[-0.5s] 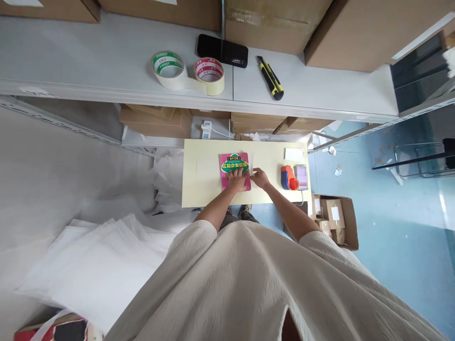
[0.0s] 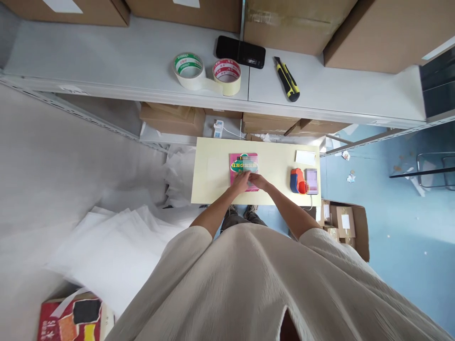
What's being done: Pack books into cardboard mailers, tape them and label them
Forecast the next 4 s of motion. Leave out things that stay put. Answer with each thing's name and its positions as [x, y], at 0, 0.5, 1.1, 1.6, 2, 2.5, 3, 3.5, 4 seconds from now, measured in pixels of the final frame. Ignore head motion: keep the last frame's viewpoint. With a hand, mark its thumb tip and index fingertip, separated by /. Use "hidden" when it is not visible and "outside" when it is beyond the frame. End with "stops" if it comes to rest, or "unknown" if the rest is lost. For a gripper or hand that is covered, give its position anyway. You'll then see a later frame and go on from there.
pink book: [244, 170] [243, 172] [225, 169] [217, 173] [220, 173] [218, 171] [212, 159] [217, 162] [217, 162]
translucent foam wrapping sheet: [243, 172] [243, 173] [224, 170] [217, 173] [219, 173] [217, 171] [212, 159] [217, 162] [217, 162]
left hand: [247, 183]/[252, 172] [251, 180]/[251, 172] [226, 173]/[223, 172] [207, 176]/[206, 177] [209, 176]/[208, 174] [209, 184]/[205, 176] [206, 174]/[202, 164] [203, 189]/[200, 179] [213, 230]/[208, 220]
right hand: [249, 181]/[245, 178] [254, 171]/[255, 176] [230, 163]/[228, 172] [229, 179]/[231, 176] [231, 178]/[233, 174] [229, 181]/[231, 178] [224, 170]/[226, 166] [233, 181]/[234, 180] [236, 213]/[236, 210]

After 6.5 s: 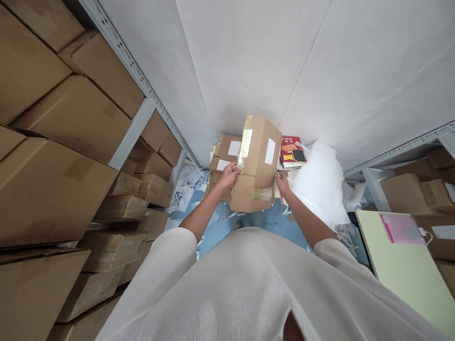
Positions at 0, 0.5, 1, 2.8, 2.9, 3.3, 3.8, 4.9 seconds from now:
cardboard mailer box with white labels: [256, 164] [249, 152] [260, 160] [364, 242] [361, 240] [348, 235] [341, 235] [361, 238]
left hand: [244, 167]/[241, 166] [231, 161]/[231, 159] [232, 162]/[230, 157] [379, 231]/[378, 224] [374, 228]/[375, 223] [384, 222]/[384, 220] [385, 217]/[388, 212] [407, 208]/[408, 207]
right hand: [274, 174]/[274, 172] [270, 164]/[266, 167] [290, 168]/[293, 171] [435, 281]/[433, 279] [438, 280]/[437, 277] [403, 286]/[401, 282] [385, 279]/[382, 282] [416, 289]/[415, 296]

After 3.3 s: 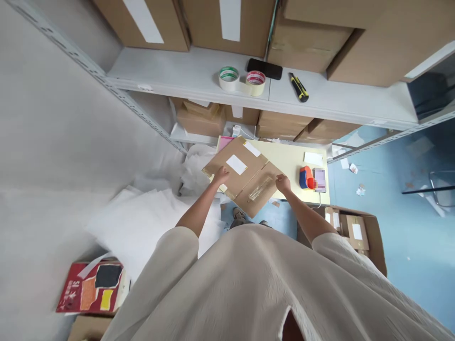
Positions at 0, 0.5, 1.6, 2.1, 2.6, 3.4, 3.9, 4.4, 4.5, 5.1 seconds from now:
cardboard mailer box with white labels: [244, 175] [245, 174] [247, 165] [265, 156] [282, 155] [294, 165] [292, 166] [290, 166] stops
left hand: [229, 174]/[229, 170] [226, 161]/[223, 154] [217, 152]/[217, 147] [223, 151]/[220, 154] [242, 157]/[236, 153] [260, 165]/[258, 157] [265, 162]/[262, 159] [264, 157]/[260, 152] [263, 157]/[258, 151] [261, 159]/[261, 147]
right hand: [278, 181]/[275, 177] [274, 190]/[276, 189] [280, 175]/[284, 173] [299, 161]/[304, 162] [331, 144]/[317, 142] unknown

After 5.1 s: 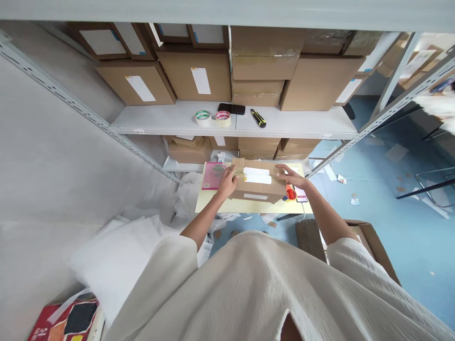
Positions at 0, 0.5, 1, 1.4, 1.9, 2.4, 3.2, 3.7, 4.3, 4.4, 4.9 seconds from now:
cardboard mailer box with white labels: [257, 180] [255, 178] [257, 177] [256, 177] [257, 178] [260, 187] stops
blue and orange tape dispenser: [290, 192] [290, 192] [290, 192] [286, 188] [289, 180] [281, 172] [271, 181] [271, 181] [270, 177] [268, 178] [263, 178]
left hand: [237, 176]/[236, 166] [236, 176]/[235, 168] [257, 183]/[253, 170] [257, 183]/[253, 170] [257, 182]/[254, 171] [259, 196]/[257, 183] [254, 178]/[254, 172] [258, 181]/[252, 174] [229, 181]/[223, 176] [229, 181]/[222, 175] [227, 184]/[220, 180]
right hand: [275, 175]/[274, 168] [274, 178]/[273, 163] [285, 172]/[283, 168] [279, 194]/[282, 195] [296, 181]/[293, 183] [290, 166]/[292, 173] [272, 191]/[278, 183] [272, 191]/[277, 183] [273, 187]/[277, 179] [272, 187]/[277, 179] [267, 186]/[271, 179]

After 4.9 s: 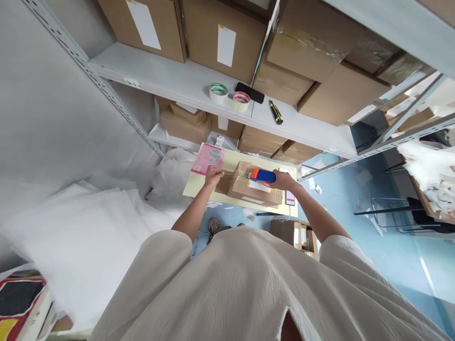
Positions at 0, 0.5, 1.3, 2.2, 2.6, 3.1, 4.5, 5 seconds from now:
blue and orange tape dispenser: [263, 176] [262, 175] [262, 175] [309, 194] [312, 196] [299, 192] [288, 171] [297, 176]
left hand: [225, 173]/[217, 167] [232, 179]/[228, 173] [247, 181]/[250, 165] [244, 182]/[244, 168] [243, 181]/[241, 169] [243, 181]/[240, 169] [244, 180]/[243, 169] [243, 166]/[238, 156]
right hand: [267, 185]/[272, 179] [267, 186]/[272, 179] [267, 185]/[271, 177] [311, 204]/[311, 198] [311, 205]/[307, 198] [292, 200]/[289, 192] [282, 179]/[281, 175] [281, 174]/[280, 172]

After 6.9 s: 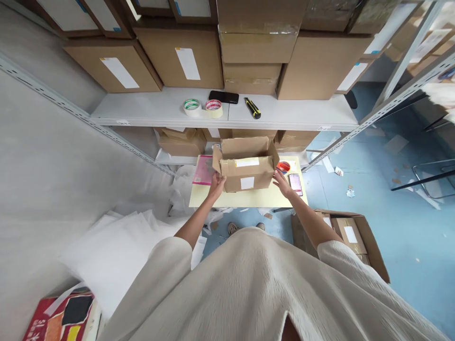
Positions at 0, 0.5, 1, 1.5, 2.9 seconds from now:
left hand: [225, 175]/[218, 168] [231, 175]/[233, 168] [233, 177]/[233, 183] [233, 198]/[234, 188] [213, 176]/[213, 167]

